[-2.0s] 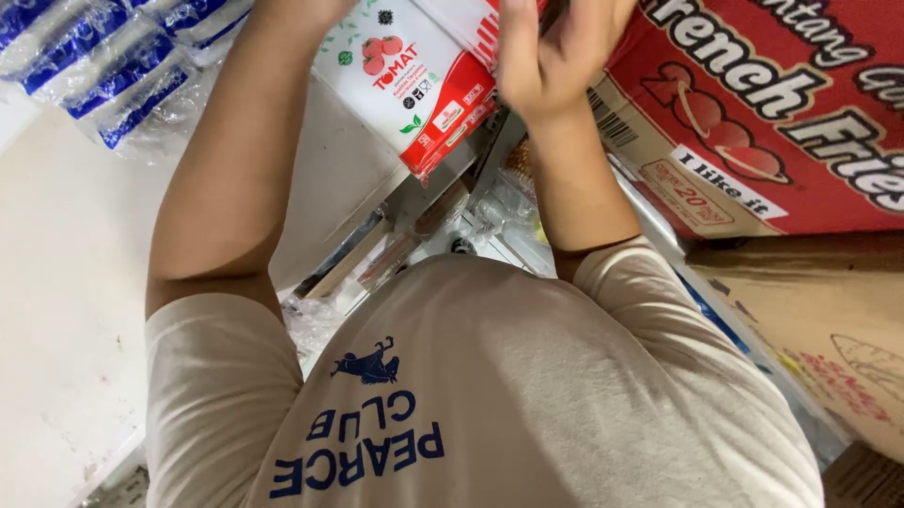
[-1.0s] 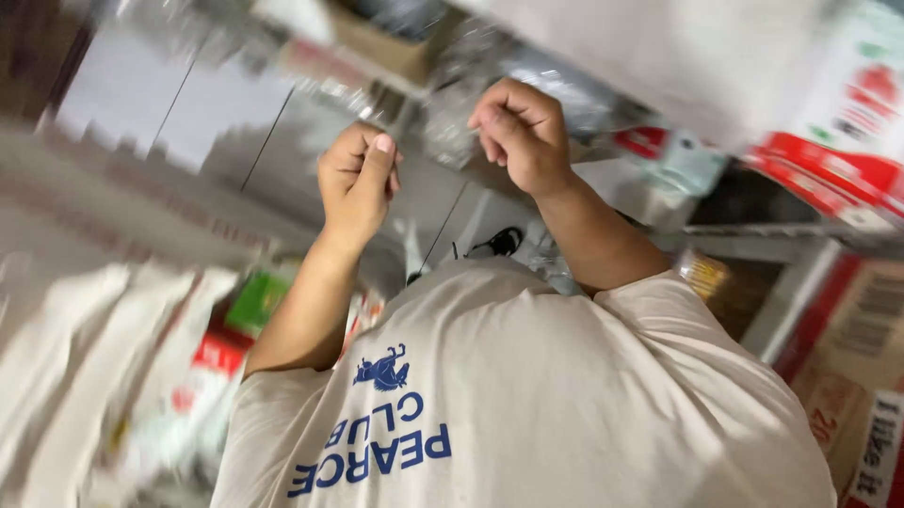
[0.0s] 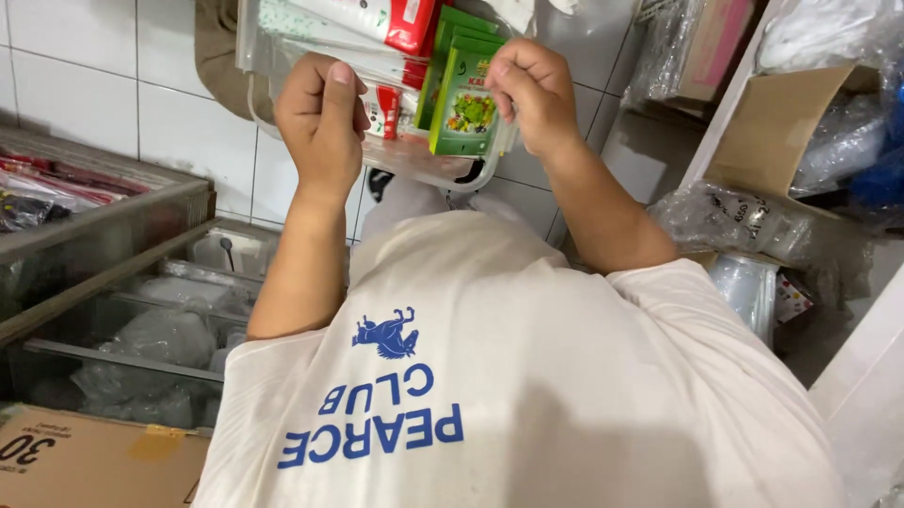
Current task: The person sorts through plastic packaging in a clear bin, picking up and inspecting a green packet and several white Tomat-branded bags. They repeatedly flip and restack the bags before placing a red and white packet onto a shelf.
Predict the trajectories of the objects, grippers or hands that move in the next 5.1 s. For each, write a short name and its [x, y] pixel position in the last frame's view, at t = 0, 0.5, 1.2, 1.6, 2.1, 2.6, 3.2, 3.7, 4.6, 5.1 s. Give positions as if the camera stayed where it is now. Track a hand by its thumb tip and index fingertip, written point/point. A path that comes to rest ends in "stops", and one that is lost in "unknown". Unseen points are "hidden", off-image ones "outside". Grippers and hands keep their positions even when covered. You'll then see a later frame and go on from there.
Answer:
white and red Tomat packet: [376, 113] [376, 113] [339, 89] [337, 96] [287, 63] outside [221, 1] [234, 5] [333, 30] [334, 39]
left hand: [337, 63]/[349, 91] outside/[221, 12] [197, 75]/[204, 91] [196, 86]/[202, 101] [208, 34]/[218, 51] outside outside outside unknown
right hand: [499, 64]/[494, 85] [350, 86]/[350, 97] [352, 103]/[386, 87] [350, 104]/[373, 92] [314, 92]/[331, 85] [273, 71]/[274, 50] [160, 78]/outside [218, 64]/outside [383, 24]/outside [384, 19]/outside

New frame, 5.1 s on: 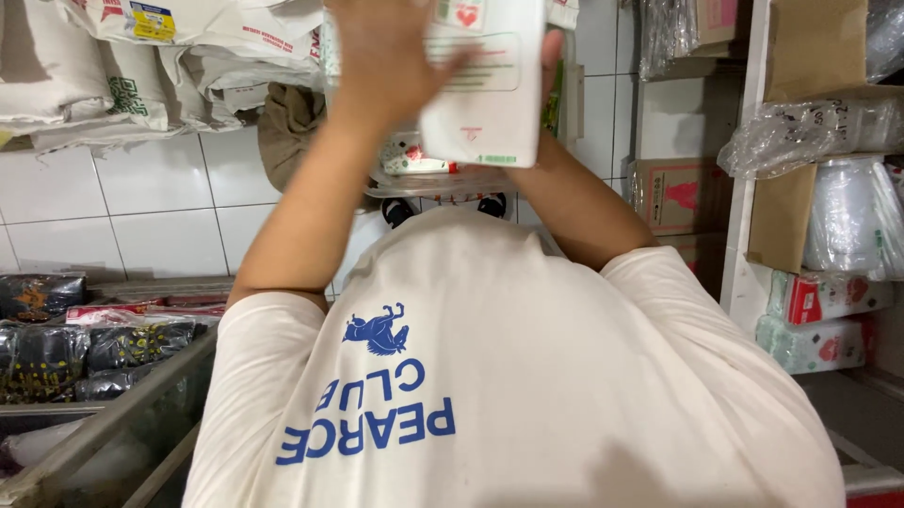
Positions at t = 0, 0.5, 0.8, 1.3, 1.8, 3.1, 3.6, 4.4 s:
white and red Tomat packet: [483, 68] [425, 66] [402, 82] [457, 69] [738, 153] outside outside outside
left hand: [469, 56]/outside [381, 45]/[409, 28] [393, 71]/[407, 54] [424, 29]/[445, 3] [719, 91]/[727, 83] outside outside outside
right hand: [549, 25]/[442, 4] [439, 30]/outside [404, 40]/[417, 4] [477, 101]/[517, 30] [763, 176]/[751, 152] outside outside outside

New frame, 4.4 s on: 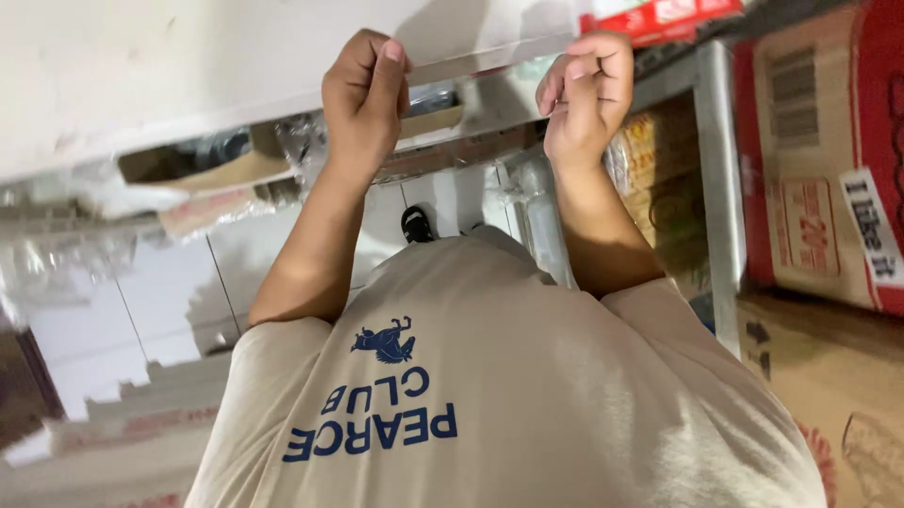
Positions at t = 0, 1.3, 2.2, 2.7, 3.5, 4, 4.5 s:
white and red Tomat packet: hidden hidden [406, 492] [405, 476] outside outside outside
left hand: [392, 48]/[402, 73] outside outside [416, 480]/[403, 487] outside outside outside
right hand: [580, 62]/[575, 55] outside [400, 489]/[399, 475] [397, 498]/[378, 476] outside outside unknown

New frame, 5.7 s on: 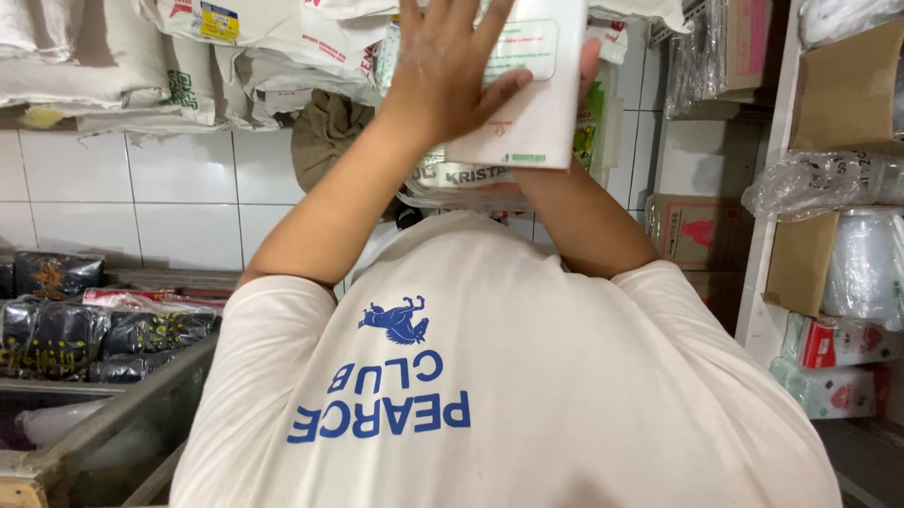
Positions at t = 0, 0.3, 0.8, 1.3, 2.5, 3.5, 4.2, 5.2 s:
white and red Tomat packet: [520, 71] [516, 66] [501, 86] [466, 73] [831, 229] outside hidden hidden
left hand: [528, 91]/outside [578, 146]/[599, 48] [560, 110]/[556, 11] [421, 45]/[501, 37] [804, 196]/[816, 190] outside unknown
right hand: [576, 48]/outside [574, 43]/outside [573, 57]/[519, 7] [456, 99]/[497, 20] [890, 270]/[873, 249] outside outside outside

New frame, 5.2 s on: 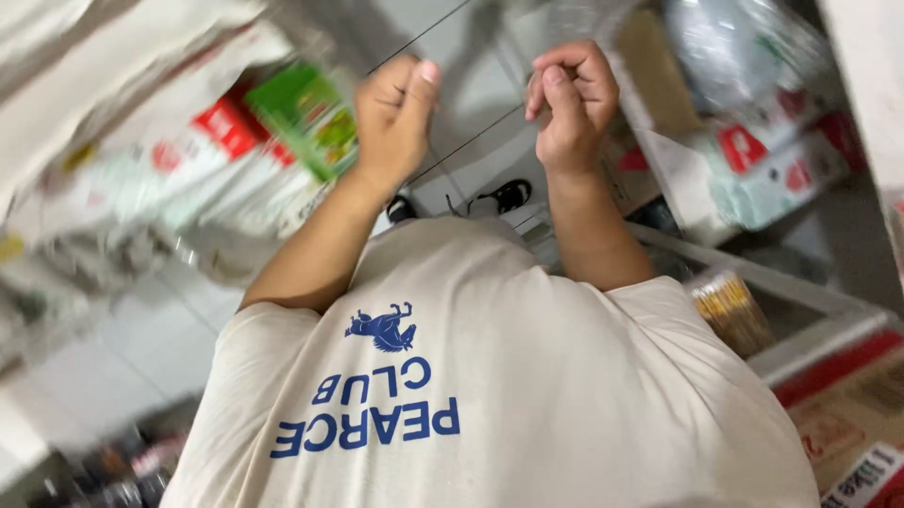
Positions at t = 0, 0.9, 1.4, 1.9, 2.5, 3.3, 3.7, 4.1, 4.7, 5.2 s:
narrow white and red Tomat packet: hidden hidden hidden [125, 254] [102, 231] outside outside outside outside outside
left hand: [428, 71]/[427, 112] [140, 256]/[184, 262] [80, 272]/[125, 277] [52, 285]/[93, 294] [127, 259]/[166, 254] outside outside/[22, 289] outside unknown
right hand: [555, 72]/[546, 72] [259, 108]/[277, 125] [209, 145]/[223, 159] [226, 177]/[184, 156] [183, 187]/[167, 178] unknown

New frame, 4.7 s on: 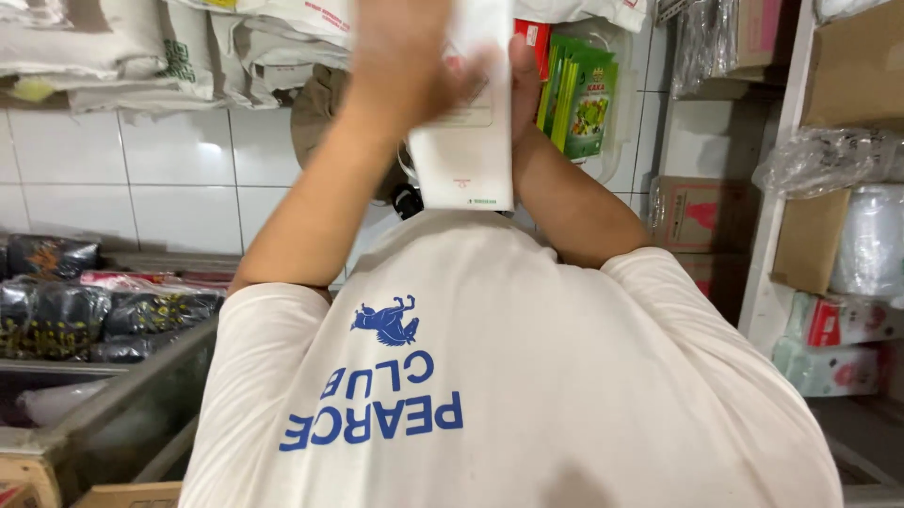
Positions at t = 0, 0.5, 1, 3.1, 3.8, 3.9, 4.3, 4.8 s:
narrow white and red Tomat packet: [466, 87] [535, 98] [814, 94] outside hidden hidden hidden hidden
right hand: [533, 35]/[447, 20] [518, 58]/[513, 19] [696, 197]/[685, 158] outside outside outside outside [764, 125]/[743, 131]

